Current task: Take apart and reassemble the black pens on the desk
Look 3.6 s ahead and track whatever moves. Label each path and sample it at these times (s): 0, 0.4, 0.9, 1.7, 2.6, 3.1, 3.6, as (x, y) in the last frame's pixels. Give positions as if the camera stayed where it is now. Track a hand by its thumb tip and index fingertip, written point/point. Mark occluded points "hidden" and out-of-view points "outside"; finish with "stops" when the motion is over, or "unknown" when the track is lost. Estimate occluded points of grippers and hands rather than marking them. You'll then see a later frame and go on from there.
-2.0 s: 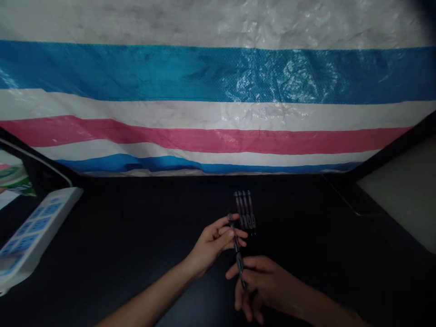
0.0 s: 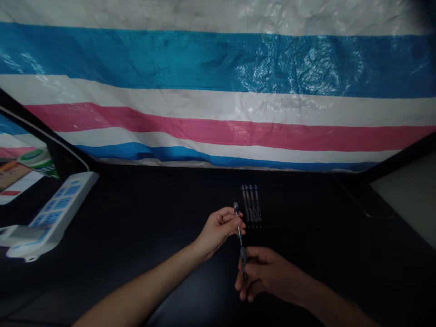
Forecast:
left hand: (243, 220)/(241, 217) (234, 210)/(233, 211) (234, 211)/(232, 211) (241, 220)/(237, 217) (240, 219)/(239, 220) (241, 221)/(239, 221) (243, 224)/(240, 223)
right hand: (242, 269)/(241, 269) (244, 290)/(244, 280) (243, 283)/(244, 276) (245, 258)/(256, 260) (248, 243)/(244, 255) (246, 247)/(244, 260) (245, 250)/(244, 262)

